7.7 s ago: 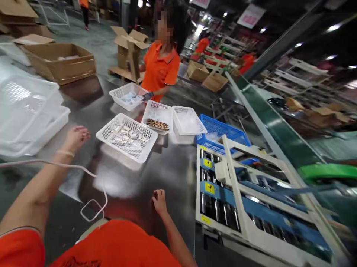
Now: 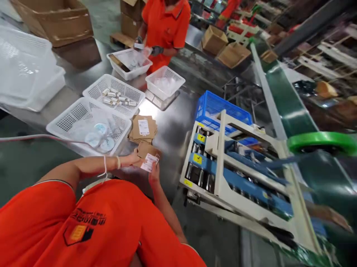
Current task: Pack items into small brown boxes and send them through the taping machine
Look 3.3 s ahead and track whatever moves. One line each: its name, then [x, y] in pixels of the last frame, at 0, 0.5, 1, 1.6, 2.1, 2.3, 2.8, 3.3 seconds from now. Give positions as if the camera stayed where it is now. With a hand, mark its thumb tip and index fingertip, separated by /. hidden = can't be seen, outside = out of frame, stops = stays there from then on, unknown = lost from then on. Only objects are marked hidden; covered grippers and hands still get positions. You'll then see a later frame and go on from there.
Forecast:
small brown box: [147, 157] [133, 159] [131, 163] [141, 159] [141, 158] [149, 159] [144, 158] [141, 159]
bagged round blue-white item: hidden [100, 145] [98, 142] [143, 156] [145, 158] [146, 159] [142, 158] [144, 157]
left hand: [145, 157]/[139, 147] [130, 167]/[133, 153] [128, 166]/[134, 160] [144, 164]/[148, 149] [142, 164]/[142, 158] [143, 164]/[144, 157] [141, 158]/[147, 147] [142, 156]/[145, 155]
right hand: [149, 156]/[147, 154] [107, 140]/[101, 141] [104, 143]/[100, 141] [144, 162]/[142, 159] unknown

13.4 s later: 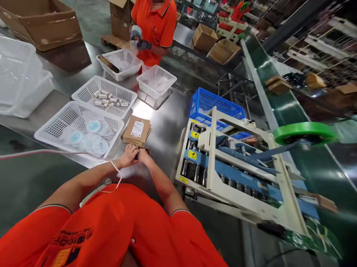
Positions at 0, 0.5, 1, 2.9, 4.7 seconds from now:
small brown box: [141, 153] [140, 154] [138, 153] [321, 190] hidden
left hand: [139, 160]/[139, 153] [140, 162]/[141, 155] [137, 155]/[138, 147] [164, 140]/[166, 131] [133, 155]/[138, 151]

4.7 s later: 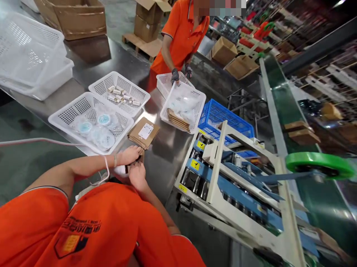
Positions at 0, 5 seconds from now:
right hand: [131, 168]/[129, 166] [144, 164]/[144, 155]

